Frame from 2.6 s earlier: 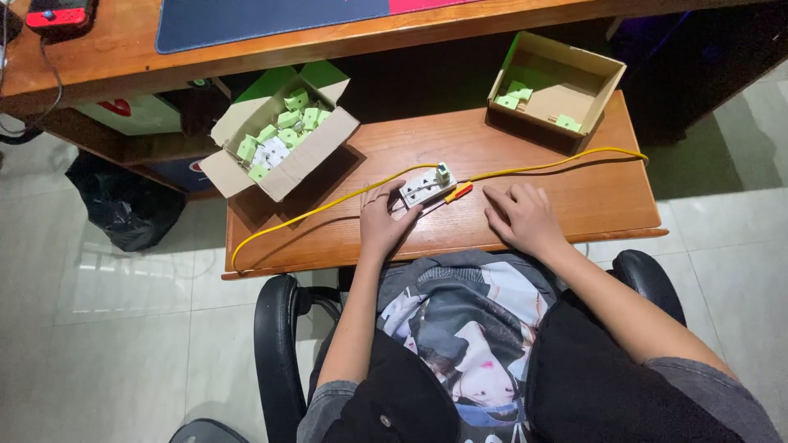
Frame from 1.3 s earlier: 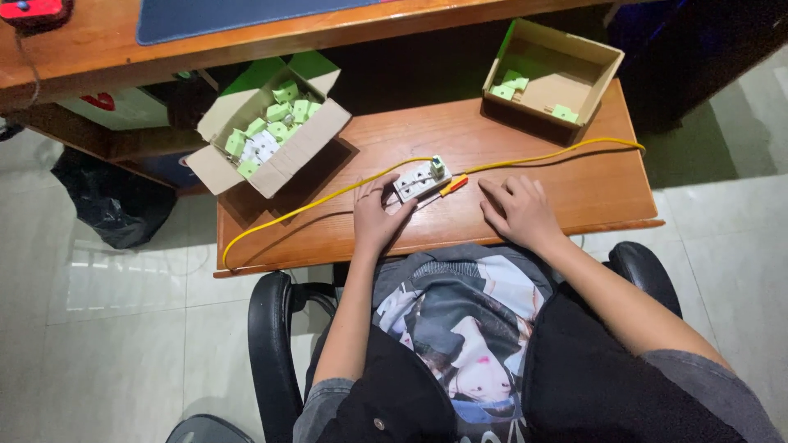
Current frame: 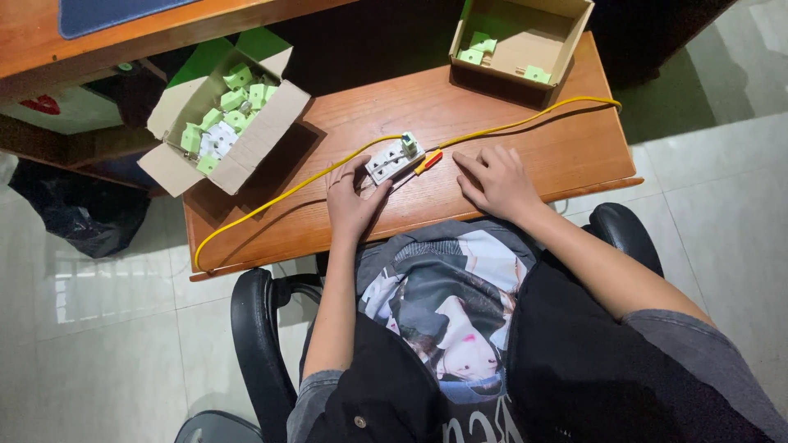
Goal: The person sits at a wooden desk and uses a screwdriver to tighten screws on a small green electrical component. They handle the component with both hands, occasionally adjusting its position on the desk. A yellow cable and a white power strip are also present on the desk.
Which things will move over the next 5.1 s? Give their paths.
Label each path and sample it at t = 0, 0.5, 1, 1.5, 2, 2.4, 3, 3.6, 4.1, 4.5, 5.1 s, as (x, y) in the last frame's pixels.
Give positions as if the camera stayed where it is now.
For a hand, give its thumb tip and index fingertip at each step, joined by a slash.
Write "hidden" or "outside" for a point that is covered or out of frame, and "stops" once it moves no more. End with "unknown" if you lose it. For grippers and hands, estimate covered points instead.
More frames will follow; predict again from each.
right hand: (459, 177)/(454, 157) (459, 177)/(451, 145) (459, 176)/(452, 160) (459, 177)/(455, 156) (459, 177)/(455, 159) (459, 178)/(455, 150) (460, 178)/(465, 132) (460, 178)/(456, 155) stops

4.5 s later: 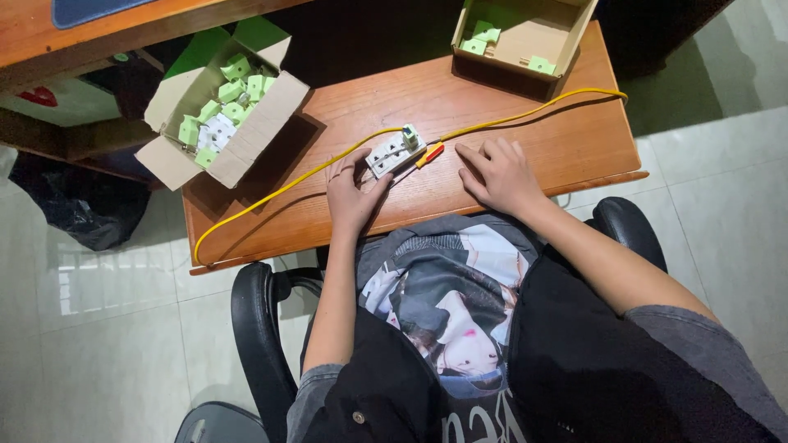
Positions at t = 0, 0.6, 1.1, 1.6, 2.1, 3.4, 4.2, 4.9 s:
green electrical plug: (410, 134) (410, 134) (410, 134) (410, 134) (410, 134) (410, 134) (407, 134) (380, 157)
left hand: (390, 179)/(367, 152) (389, 179)/(367, 152) (389, 179)/(368, 152) (389, 180)/(367, 152) (390, 180)/(367, 151) (389, 179)/(367, 152) (388, 177)/(366, 147) (382, 216)/(379, 192)
right hand: (461, 172)/(456, 149) (461, 171)/(456, 149) (460, 171)/(457, 147) (461, 172)/(457, 146) (461, 172)/(457, 149) (461, 171)/(457, 133) (404, 148)/(405, 133) (380, 174)/(379, 143)

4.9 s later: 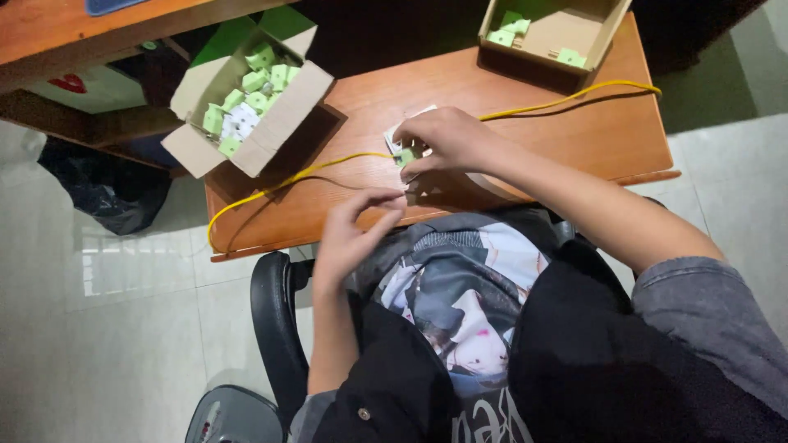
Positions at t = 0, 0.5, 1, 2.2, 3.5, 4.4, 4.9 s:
green electrical plug: (404, 158) (412, 186) (405, 176) (425, 185) (418, 177) stops
red and yellow screwdriver: hidden hidden hidden (468, 183) (444, 177) (438, 176) (437, 178)
yellow plug cable: (293, 180) (300, 194) (298, 203) (300, 220) stops
left hand: (404, 216)/(403, 192) (415, 198)/(417, 185) (408, 192)/(413, 181) (443, 200)/(429, 187) (426, 188)/(423, 180) stops
right hand: (403, 174)/(404, 144) (410, 205)/(399, 180) (428, 173)/(423, 160) (463, 184)/(462, 177) (446, 176)/(455, 175) (442, 180)/(450, 174) (444, 194)/(437, 190)

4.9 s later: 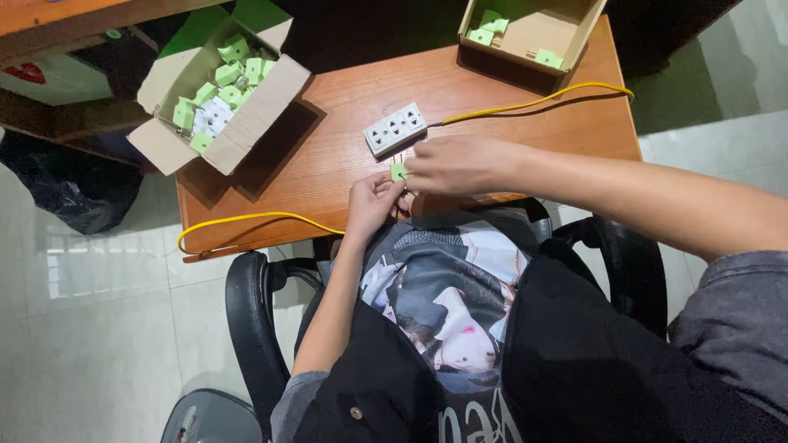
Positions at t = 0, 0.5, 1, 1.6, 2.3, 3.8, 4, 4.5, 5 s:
right hand: (425, 185)/(418, 182) (428, 177)/(417, 170) (423, 181)/(432, 167) (419, 172)/(423, 162) (418, 170)/(419, 160) (416, 168)/(426, 163) (409, 167)/(419, 155) (411, 178)/(413, 166) (415, 183)/(411, 167)

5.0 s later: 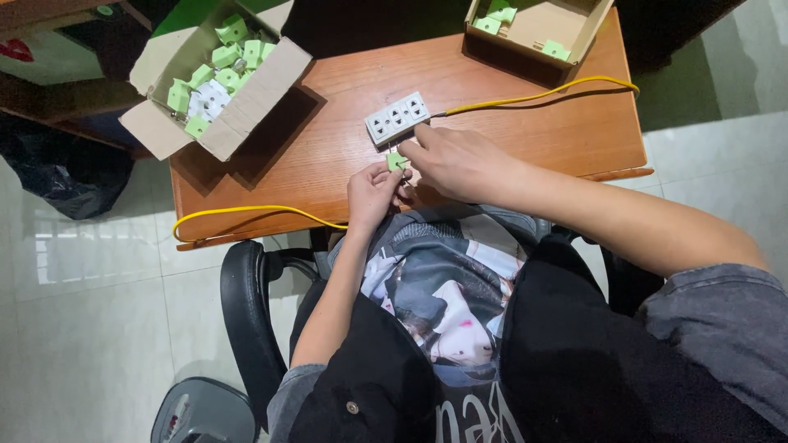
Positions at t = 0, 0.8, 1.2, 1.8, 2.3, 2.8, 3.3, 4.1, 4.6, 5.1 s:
right hand: (417, 173)/(413, 157) (412, 159)/(413, 151) (410, 166)/(413, 154) (407, 167)/(407, 152) (415, 164)/(415, 151) (415, 158)/(420, 148) (412, 164)/(410, 153) (411, 146)/(420, 139) (410, 163)/(411, 149) (418, 161)/(409, 149)

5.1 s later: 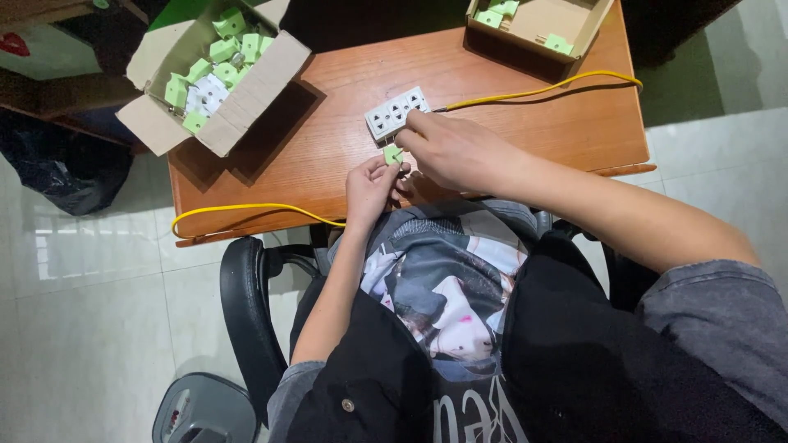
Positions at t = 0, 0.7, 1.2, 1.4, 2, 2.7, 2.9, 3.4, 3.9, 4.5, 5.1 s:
green electrical plug: (393, 155) (395, 155) (395, 153) (399, 154) (407, 145) (404, 149) (404, 150) (403, 144) (400, 148) (372, 156) (399, 155)
red and yellow screwdriver: (403, 151) (404, 149) (451, 125) (432, 148) (423, 146) (420, 138) (420, 139) (423, 139) (421, 139) (406, 145) (415, 154)
left hand: (399, 163)/(399, 154) (401, 166)/(398, 155) (401, 164)/(399, 156) (404, 165)/(402, 155) (406, 165)/(405, 150) (394, 156)/(397, 147) (392, 155)/(394, 148) (371, 149)/(371, 141) (406, 162)/(394, 138) (377, 168)/(379, 157) (407, 174)/(402, 150)
right hand: (419, 158)/(410, 146) (407, 147)/(391, 142) (438, 133)/(437, 116) (421, 151)/(421, 150) (398, 154)/(419, 158) (403, 145)/(409, 165) (406, 147)/(410, 160) (401, 144)/(400, 148) (399, 150)/(406, 157) (408, 151)/(411, 148) (392, 167)/(405, 144)

